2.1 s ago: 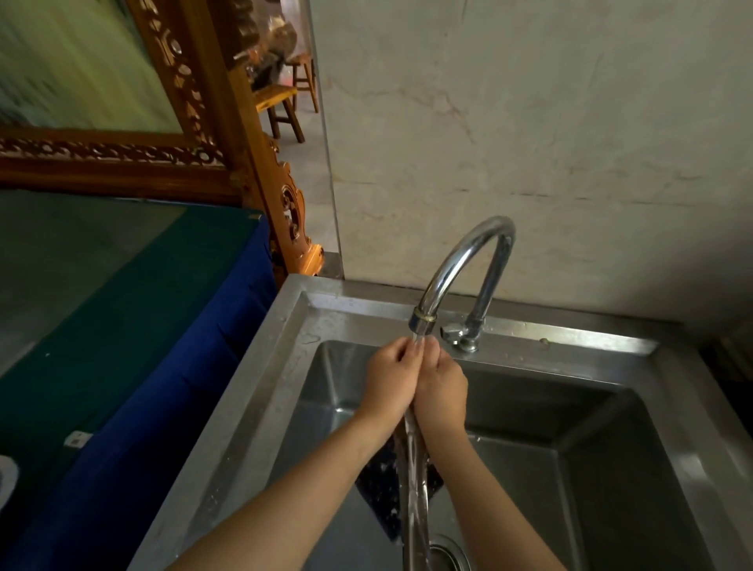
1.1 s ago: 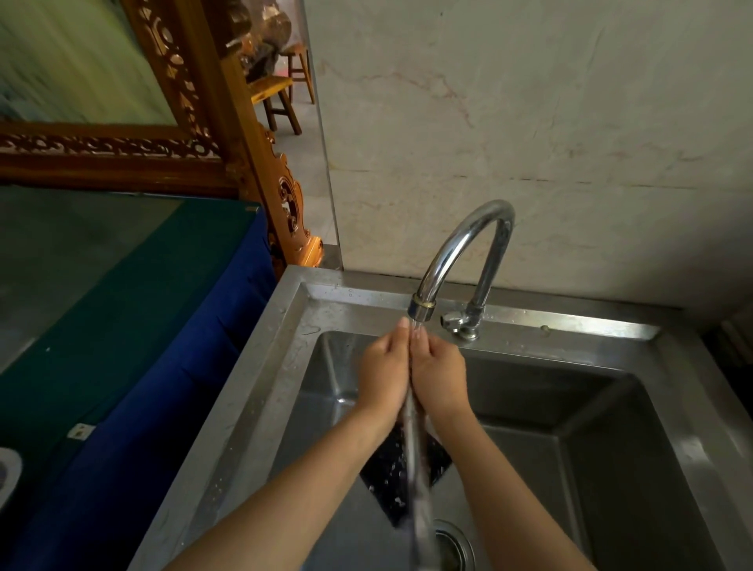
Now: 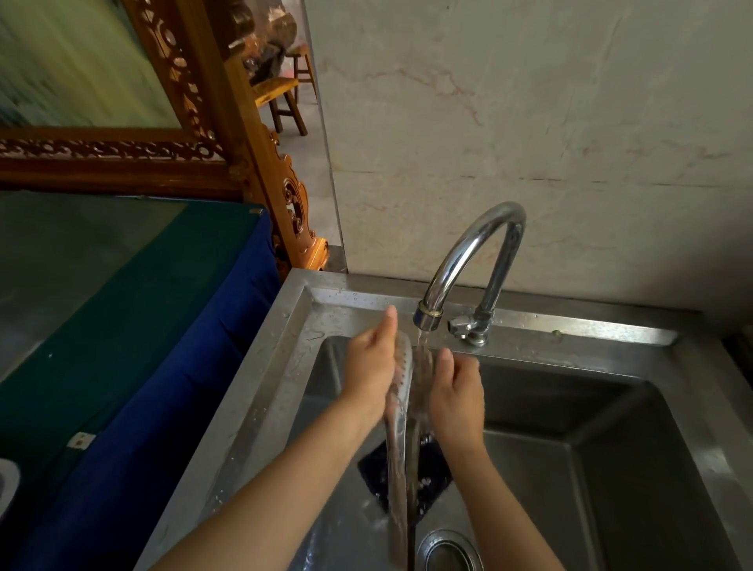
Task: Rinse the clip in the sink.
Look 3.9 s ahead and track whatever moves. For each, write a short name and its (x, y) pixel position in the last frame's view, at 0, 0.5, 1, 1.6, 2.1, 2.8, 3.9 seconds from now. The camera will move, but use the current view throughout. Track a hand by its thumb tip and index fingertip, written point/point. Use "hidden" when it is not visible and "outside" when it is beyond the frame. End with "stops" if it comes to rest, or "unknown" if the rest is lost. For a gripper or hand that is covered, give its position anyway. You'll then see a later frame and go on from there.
perforated steel tongs: hidden (421, 453) (430, 464) (430, 452) (421, 477) (436, 417) (409, 393)

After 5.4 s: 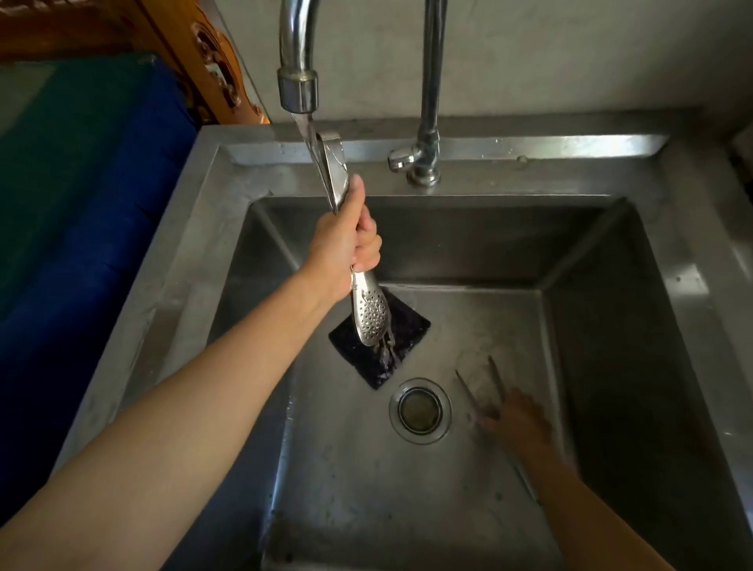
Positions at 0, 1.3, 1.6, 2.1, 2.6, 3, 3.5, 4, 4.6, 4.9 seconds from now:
perforated steel tongs: (352, 241) (345, 273) (351, 228) (319, 195) (283, 137) (301, 166) (308, 177) (319, 213) (303, 181) (293, 185)
steel tongs: (500, 418) (311, 263) (307, 218) (288, 171) (253, 142) (278, 171) (291, 181) (299, 216) (325, 168) (336, 183)
left hand: (358, 179)/(366, 225) (354, 221)/(356, 228) (347, 168)/(356, 162) (305, 135)/(289, 119) (284, 162)/(338, 146) (299, 199)/(335, 188) (307, 202)/(339, 194) (339, 199)/(356, 189) (327, 159)/(345, 199) (294, 176)/(308, 192)
right hand: (481, 412)/(508, 393) (392, 280)/(366, 261) (337, 258)/(346, 258) (312, 197)/(333, 231) (293, 170)/(300, 143) (298, 209)/(305, 180) (299, 210)/(310, 190) (424, 155)/(351, 189) (346, 180)/(332, 225) (335, 166)/(324, 210)

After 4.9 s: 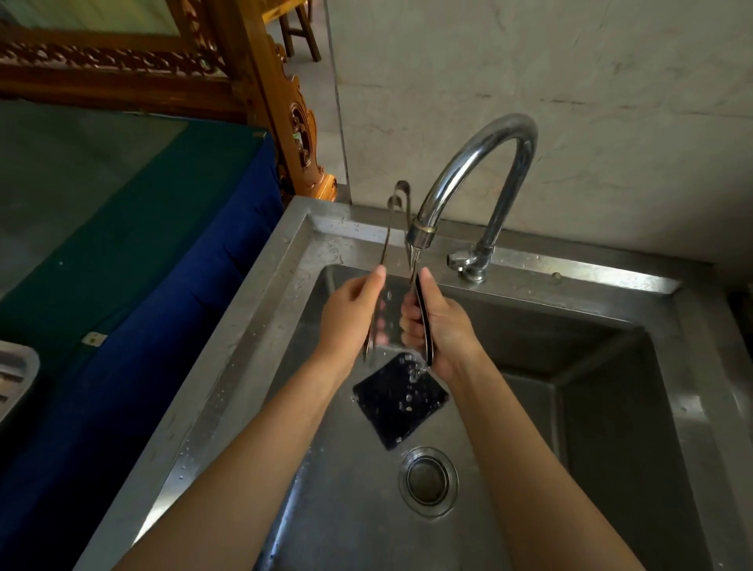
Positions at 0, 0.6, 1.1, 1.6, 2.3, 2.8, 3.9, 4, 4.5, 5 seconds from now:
perforated steel tongs: (382, 277) (377, 264) (367, 260) (384, 280) (410, 313) (418, 314) (402, 315) (407, 315) (411, 318) (348, 242)
steel tongs: (416, 283) (395, 261) (388, 258) (408, 284) (414, 314) (422, 314) (405, 315) (411, 315) (413, 321) (352, 237)
left hand: (387, 273)/(389, 281) (391, 276)/(420, 264) (377, 272)/(409, 267) (410, 296)/(414, 302) (416, 263)/(445, 255) (447, 255)/(473, 241) (435, 270)/(451, 255) (447, 266)/(460, 262) (414, 249)/(423, 253) (398, 229)/(406, 236)
right hand: (418, 269)/(404, 302) (387, 288)/(396, 258) (375, 308)/(376, 266) (421, 263)/(412, 282) (406, 243)/(394, 221) (398, 309)/(400, 286) (388, 308)/(378, 311) (395, 305)/(382, 307) (390, 331)/(392, 323) (407, 263)/(401, 292)

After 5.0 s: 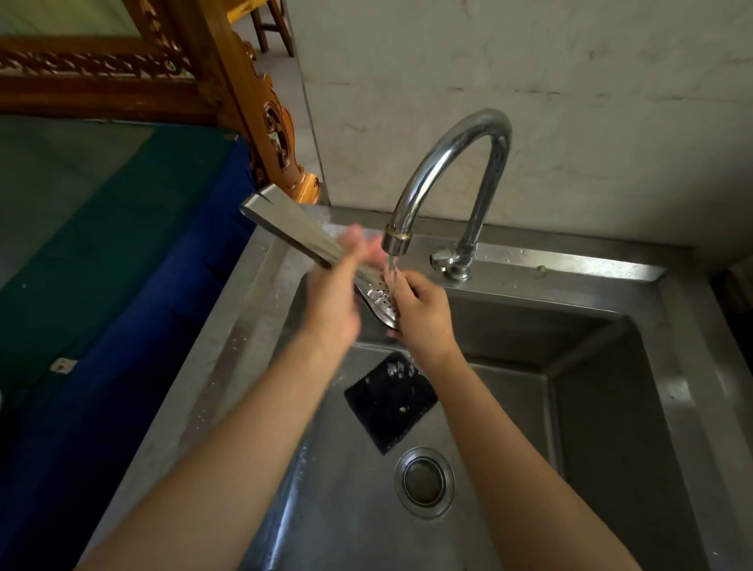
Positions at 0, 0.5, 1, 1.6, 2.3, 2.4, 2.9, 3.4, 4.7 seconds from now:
perforated steel tongs: (324, 250) (362, 250) (396, 268) (401, 324) (359, 326) (379, 336) (390, 312) (392, 382) (356, 460)
steel tongs: (328, 245) (366, 247) (395, 260) (405, 320) (364, 326) (385, 338) (395, 315) (398, 382) (350, 469)
left hand: (375, 235)/(384, 241) (385, 251)/(409, 274) (413, 263)/(431, 248) (413, 339)/(421, 340) (385, 310)/(431, 325) (392, 308)/(438, 322) (405, 299)/(412, 307) (405, 373)/(406, 395) (375, 450)/(384, 474)
right hand: (387, 268)/(383, 299) (401, 298)/(395, 300) (395, 332)/(407, 338) (394, 276)/(393, 258) (342, 333)/(331, 312) (363, 349)/(347, 335) (437, 389)/(403, 338) (449, 277)/(444, 253) (361, 473)/(356, 494)

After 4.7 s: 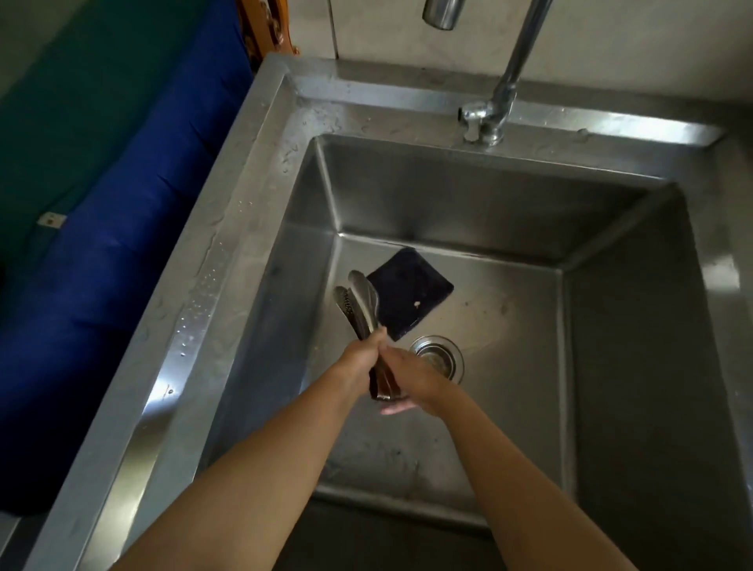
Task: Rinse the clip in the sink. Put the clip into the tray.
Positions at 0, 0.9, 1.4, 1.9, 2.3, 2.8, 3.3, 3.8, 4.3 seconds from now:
perforated steel tongs: (371, 336) (417, 297) (556, 220) (283, 271) outside outside outside outside outside
steel tongs: (366, 340) (432, 309) (643, 197) (557, 118) outside outside outside outside outside
left hand: (390, 327)/(398, 350) (438, 273)/(459, 286) (705, 227)/outside (348, 277)/(337, 271) outside outside outside outside outside
right hand: (377, 344)/(372, 365) (419, 257)/(442, 345) (608, 150)/(562, 144) (677, 103)/(662, 114) (13, 85)/(100, 138) outside outside outside outside

